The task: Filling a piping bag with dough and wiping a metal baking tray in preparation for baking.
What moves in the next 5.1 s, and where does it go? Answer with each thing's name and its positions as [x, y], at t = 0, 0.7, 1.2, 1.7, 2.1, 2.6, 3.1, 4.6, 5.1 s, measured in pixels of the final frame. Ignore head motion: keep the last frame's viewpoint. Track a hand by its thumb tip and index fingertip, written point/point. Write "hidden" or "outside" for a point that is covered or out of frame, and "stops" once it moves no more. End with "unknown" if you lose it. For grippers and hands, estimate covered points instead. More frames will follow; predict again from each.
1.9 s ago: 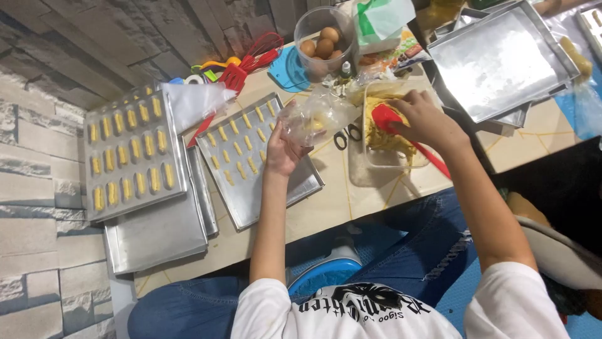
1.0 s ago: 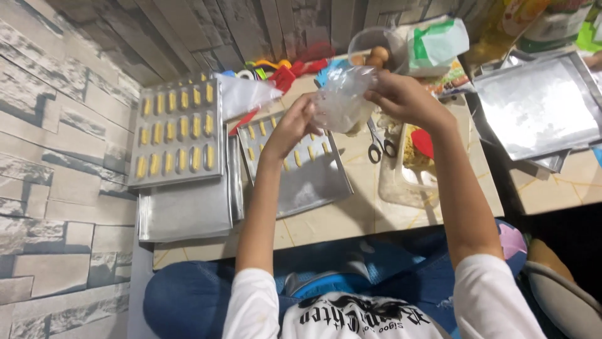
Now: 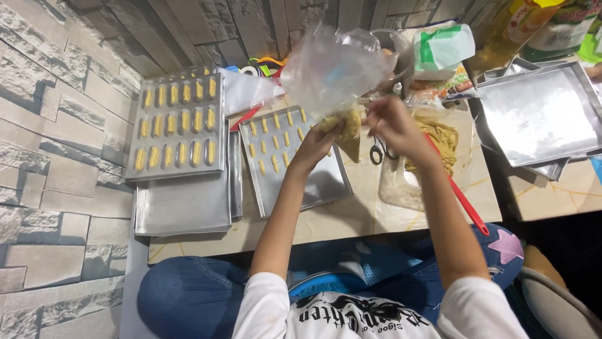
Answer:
clear piping bag with dough: [342, 99] [349, 107] [351, 113] [352, 117] [352, 120] [362, 129] [350, 129] [374, 184] [374, 180]
red silicone spatula: [452, 184] [452, 184] [452, 184] [452, 184] [452, 184] [452, 184] [452, 184] [425, 209] [416, 197]
left hand: [340, 129]/[345, 121] [352, 129]/[358, 135] [349, 116]/[346, 115] [342, 129]/[349, 123] [354, 139]/[362, 132] [359, 162]/[360, 158] [343, 115]/[355, 123] [365, 243]/[360, 232] [370, 230]/[384, 222]
right hand: [375, 122]/[372, 104] [353, 145]/[355, 149] [358, 142]/[362, 155] [365, 143]/[373, 157] [357, 105]/[360, 124] [377, 88]/[365, 95] [370, 120]/[370, 127] [390, 202]/[382, 194] [392, 191]/[384, 187]

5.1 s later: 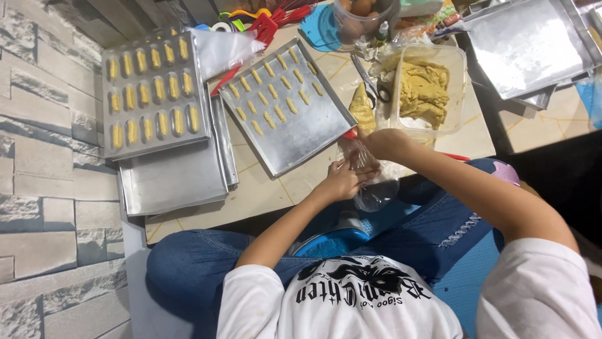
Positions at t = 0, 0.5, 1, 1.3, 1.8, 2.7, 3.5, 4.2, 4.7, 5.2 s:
clear piping bag with dough: [363, 134] [360, 137] [360, 137] [360, 123] [355, 134] [352, 127] [350, 125] [351, 123] [347, 122] [344, 121]
red silicone spatula: [406, 145] [434, 140] [411, 136] [397, 139] [406, 116] [401, 117] [397, 97] [407, 135] [407, 117] [408, 110]
flat metal baking tray with piped dough strips: [286, 107] [282, 109] [277, 119] stops
left hand: [362, 186]/[376, 176] [313, 158]/[310, 136] [294, 172]/[299, 165] [372, 189]/[380, 163] [367, 186]/[380, 167] [368, 195]/[380, 172] [364, 195]/[379, 171] [365, 186]/[378, 177] [366, 186]/[381, 174] [379, 185]/[396, 161]
right hand: [382, 143]/[373, 141] [387, 144]/[391, 138] [380, 132]/[370, 130] [364, 136]/[357, 134] [367, 127]/[365, 117] [363, 121]/[363, 118] [361, 102]/[353, 94] [369, 139]/[361, 135] [374, 127]/[374, 131] [377, 125]/[379, 130]

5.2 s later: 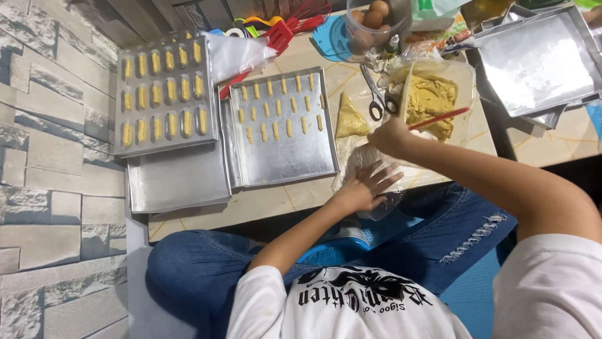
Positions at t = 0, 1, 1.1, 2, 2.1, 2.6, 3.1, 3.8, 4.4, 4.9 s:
clear piping bag with dough: [354, 132] [350, 137] [349, 134] [351, 133] [351, 135] [356, 143] [358, 142] [359, 140] [363, 141] [313, 130]
red silicone spatula: [419, 125] [410, 122] [411, 129] [406, 130] [407, 133] [414, 124] [447, 131] [436, 130] stops
left hand: [385, 198]/[403, 175] [378, 206]/[399, 184] [379, 207]/[400, 184] [379, 211]/[402, 188] [378, 211]/[400, 189] [370, 211]/[384, 192] [341, 213]/[350, 188] [369, 200]/[375, 182] [320, 151]/[335, 152] [318, 117]/[320, 118]
right hand: [386, 138]/[388, 143] [368, 128]/[366, 120] [380, 136]/[367, 138] [367, 134]/[360, 134] [369, 135]/[366, 135] [374, 107]/[382, 125] [434, 112]/[431, 100] [358, 138]/[371, 123] [361, 123]/[361, 117] [322, 159]/[331, 110]

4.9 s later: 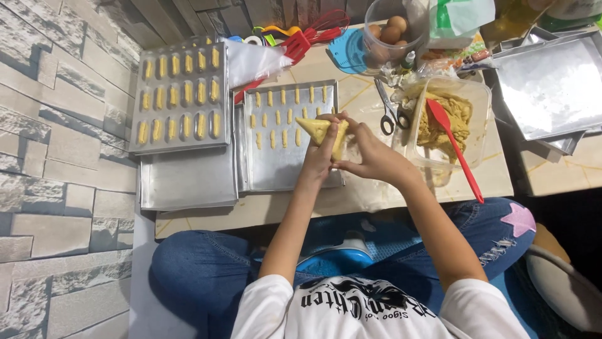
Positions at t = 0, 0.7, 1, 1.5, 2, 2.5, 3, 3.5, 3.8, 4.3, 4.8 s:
clear piping bag with dough: [329, 137] [324, 140] [324, 139] [326, 143] [335, 147] [335, 147] [349, 148] [355, 145] [347, 146] [342, 139] [334, 150]
flat metal baking tray with piped dough strips: [292, 136] [292, 136] [292, 136] [292, 136] [292, 136] [292, 136] [290, 140] [294, 128] [297, 131] [313, 113] [315, 110]
left hand: [335, 124]/[336, 125] [322, 121]/[330, 122] [334, 126]/[336, 121] [334, 125]/[341, 115] [322, 126]/[339, 112] [337, 135]/[347, 121] [285, 200]/[290, 186] [330, 176]/[333, 170] [276, 188]/[280, 176] [309, 174]/[311, 161] [295, 152]/[275, 133]
right hand: [336, 165]/[348, 118] [339, 162]/[335, 160] [336, 155]/[335, 158] [335, 161]/[327, 147] [320, 163]/[327, 150] [326, 171]/[326, 139] [339, 151]/[337, 142] [351, 140]/[350, 148] [337, 146]/[340, 152] [336, 149]/[348, 136] [333, 159]/[349, 148]

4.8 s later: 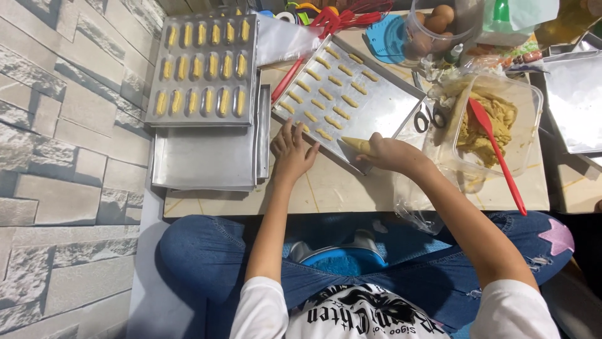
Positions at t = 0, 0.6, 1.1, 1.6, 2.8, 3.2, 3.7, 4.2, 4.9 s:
clear piping bag with dough: [364, 147] [363, 146] [360, 150] [357, 156] [359, 157] [362, 158] [365, 158] [366, 159] [369, 161]
right hand: [360, 156]/[378, 147] [365, 154]/[377, 145] [364, 158]/[375, 148] [360, 164]/[372, 154] [365, 163]/[374, 154] [366, 165]/[377, 156] [368, 166]/[380, 157] stops

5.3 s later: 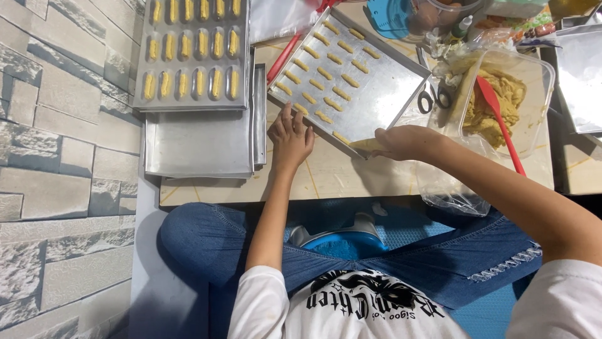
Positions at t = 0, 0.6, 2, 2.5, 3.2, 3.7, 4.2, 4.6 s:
clear piping bag with dough: [371, 145] [377, 145] [360, 127] [361, 127] [364, 128] [366, 129] [369, 131] [372, 132]
right hand: [376, 152]/[385, 139] [380, 152]/[395, 139] [367, 134]/[374, 122] [366, 135]/[374, 123] [370, 135]/[376, 125] [370, 137]/[380, 126] [372, 139]/[382, 129] [373, 138]/[386, 130]

